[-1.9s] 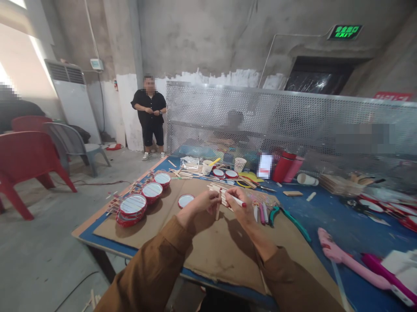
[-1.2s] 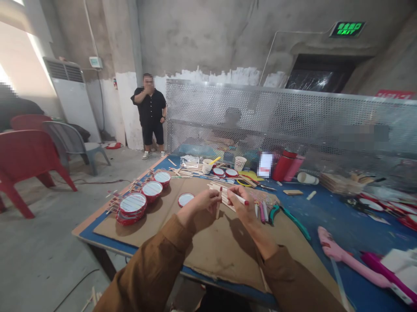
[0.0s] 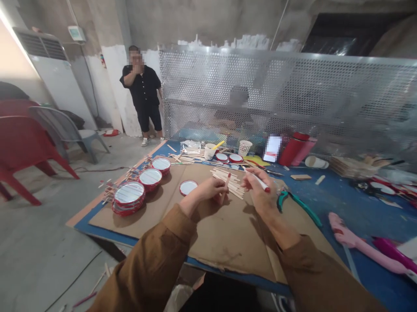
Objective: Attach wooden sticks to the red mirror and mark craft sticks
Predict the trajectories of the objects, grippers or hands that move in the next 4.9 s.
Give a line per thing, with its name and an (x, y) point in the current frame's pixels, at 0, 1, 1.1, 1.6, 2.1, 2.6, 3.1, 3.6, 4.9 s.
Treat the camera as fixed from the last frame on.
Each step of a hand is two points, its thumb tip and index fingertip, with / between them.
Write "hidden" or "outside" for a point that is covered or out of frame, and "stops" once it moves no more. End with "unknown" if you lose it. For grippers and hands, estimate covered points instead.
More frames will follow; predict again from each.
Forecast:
white marker with red end: (259, 181) (250, 193) stops
right hand: (247, 172)/(246, 170) (238, 182)/(237, 185) stops

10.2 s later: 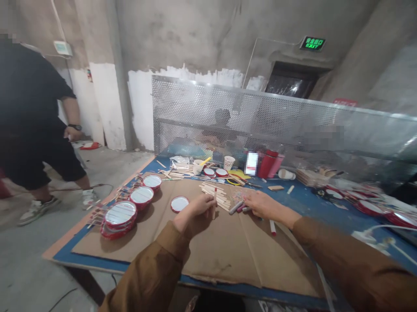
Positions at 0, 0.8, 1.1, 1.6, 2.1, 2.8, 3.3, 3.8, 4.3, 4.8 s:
gray marker: hidden (242, 199) (232, 203) (229, 203) (234, 200) (229, 203) (229, 202) (228, 203) (228, 203) (233, 202)

